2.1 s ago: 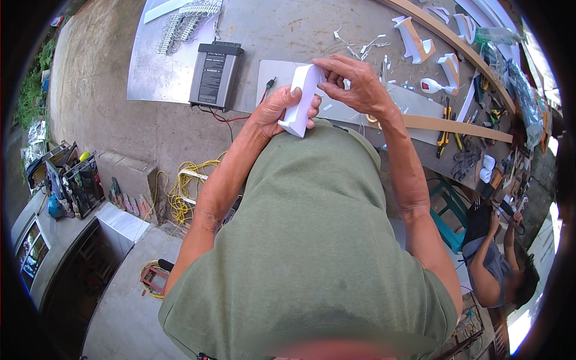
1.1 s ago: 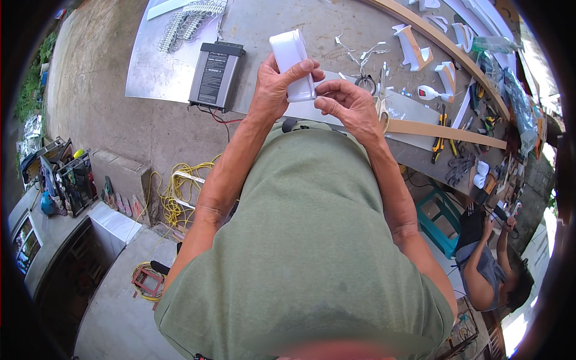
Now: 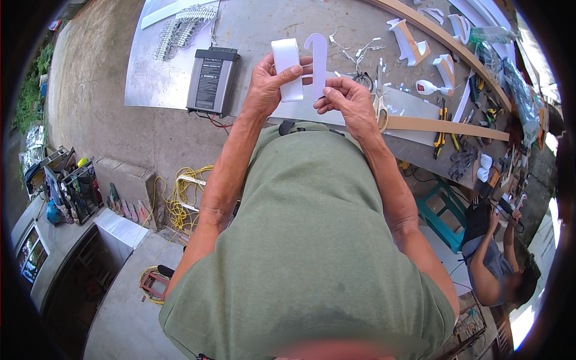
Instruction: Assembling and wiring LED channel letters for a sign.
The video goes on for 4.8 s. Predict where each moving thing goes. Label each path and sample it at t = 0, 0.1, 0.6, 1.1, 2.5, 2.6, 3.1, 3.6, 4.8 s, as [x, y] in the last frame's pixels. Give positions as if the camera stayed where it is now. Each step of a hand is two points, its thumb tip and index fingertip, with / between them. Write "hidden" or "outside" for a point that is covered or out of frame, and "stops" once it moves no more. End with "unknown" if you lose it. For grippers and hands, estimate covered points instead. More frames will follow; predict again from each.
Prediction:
channel letter shell with white sides and tan face: [288, 69] [285, 68] [274, 39] [277, 29] [275, 37] stops
flat white letter backing plate: [319, 66] [321, 67] [312, 82] [310, 82] stops
wired string of white LED modules: [357, 56] [357, 56] [357, 56] [357, 56] [361, 55] [361, 49] [371, 52] [388, 61] [362, 69]
left hand: [299, 67]/[296, 51] [297, 64]/[294, 51] [286, 36]/[264, 23] [291, 35]/[271, 15] [262, 107]/[267, 106] [250, 107]/[257, 106] [280, 110]/[285, 110] [311, 80]/[313, 68] [351, 112]/[359, 89]
right hand: [325, 88]/[319, 85] [326, 88]/[321, 85] [317, 99]/[316, 95] [315, 97]/[313, 97] [364, 49]/[367, 52] [365, 42]/[367, 45] [377, 36]/[375, 39] [393, 50]/[384, 52] [372, 63]/[362, 49]

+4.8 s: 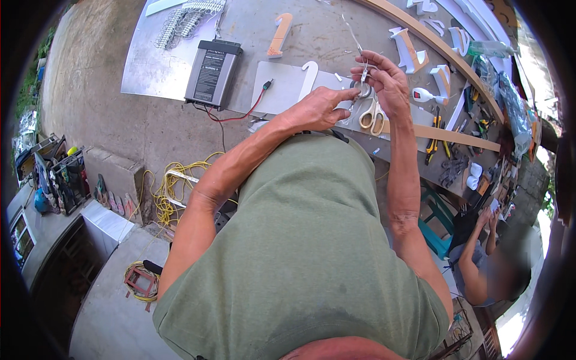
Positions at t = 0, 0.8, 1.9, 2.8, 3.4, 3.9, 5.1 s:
wired string of white LED modules: [364, 72] [348, 86] [336, 94] [332, 94] [327, 95] stops
left hand: [349, 113]/[357, 92] [304, 102]/[306, 99] [332, 79]/[330, 80] [323, 74]/[326, 77] [328, 91]/[327, 92] [325, 90]/[325, 92] [322, 86]/[322, 88]
right hand: [372, 68]/[363, 53] [353, 85]/[352, 76] [335, 99]/[326, 97] [338, 98]/[330, 96] [331, 97]/[331, 93] [328, 96]/[328, 95] [328, 91]/[326, 89]

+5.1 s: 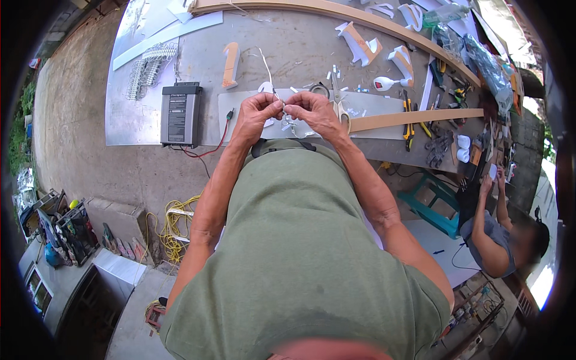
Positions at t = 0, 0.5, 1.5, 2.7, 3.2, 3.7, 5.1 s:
flat white letter backing plate: [267, 89] [267, 89] [267, 89] [267, 89] [267, 89] [267, 89] [275, 99]
wired string of white LED modules: [284, 110] [285, 110] [278, 90] [320, 119] [288, 113] [284, 116] [283, 99]
left hand: [280, 104]/[281, 106] [282, 105]/[283, 106] [266, 68]/[266, 69] [284, 125]/[282, 116] [282, 127]/[286, 114] [279, 124]/[281, 116] [269, 90]/[270, 87]
right hand: [286, 107]/[285, 106] [286, 110]/[287, 107] [281, 86]/[294, 72] [335, 88]/[332, 90] [288, 98]/[291, 101] [282, 99]/[287, 100] unknown

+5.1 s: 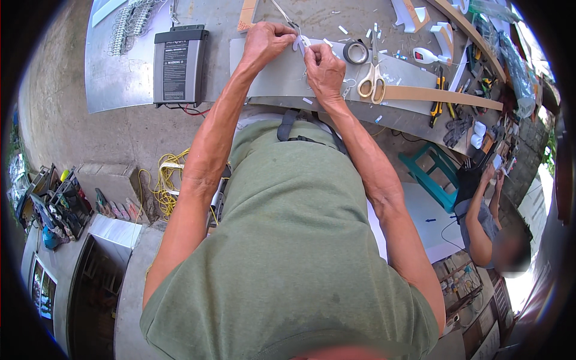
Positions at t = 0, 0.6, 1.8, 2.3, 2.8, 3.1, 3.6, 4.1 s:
flat white letter backing plate: [302, 49] [304, 48] [291, 61] [297, 54] stops
left hand: [292, 37]/[292, 34] [296, 51]/[294, 35] [292, 43]/[291, 37] [296, 49]/[292, 38] [299, 55]/[301, 45] stops

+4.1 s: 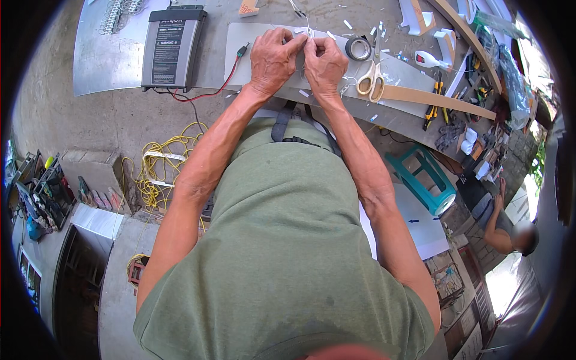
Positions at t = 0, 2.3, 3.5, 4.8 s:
right hand: [309, 41]/[315, 46] [305, 43]/[310, 48] [306, 47]/[309, 45] [308, 52]/[304, 35]

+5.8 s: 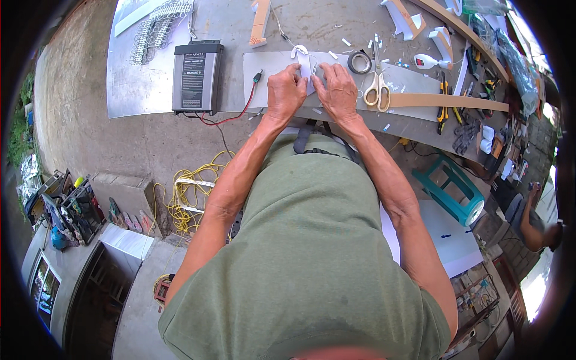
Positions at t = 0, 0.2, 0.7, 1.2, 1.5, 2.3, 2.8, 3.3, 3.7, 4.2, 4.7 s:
wired string of white LED modules: [313, 68] [313, 68] [314, 68] [308, 63] [308, 65] [313, 78] [310, 81] [312, 83] [312, 81] [307, 77] [307, 74]
left hand: [305, 79]/[299, 65] [305, 78]/[301, 65] [308, 81]/[304, 67] [308, 80]/[304, 67] [306, 66]/[302, 63] [305, 64]/[302, 66] [306, 68]/[302, 66] [308, 70]/[305, 59] [308, 71]/[304, 60] [303, 69]/[296, 62] [303, 65]/[299, 61]
right hand: [313, 80]/[321, 69] [312, 78]/[319, 68] [316, 69]/[318, 65] [310, 58]/[313, 56] [309, 57]/[315, 56] [322, 90]/[325, 86] [313, 86]/[318, 87] [314, 86]/[317, 88] [314, 85]/[316, 86] [311, 84]/[314, 75] [310, 84]/[309, 66]

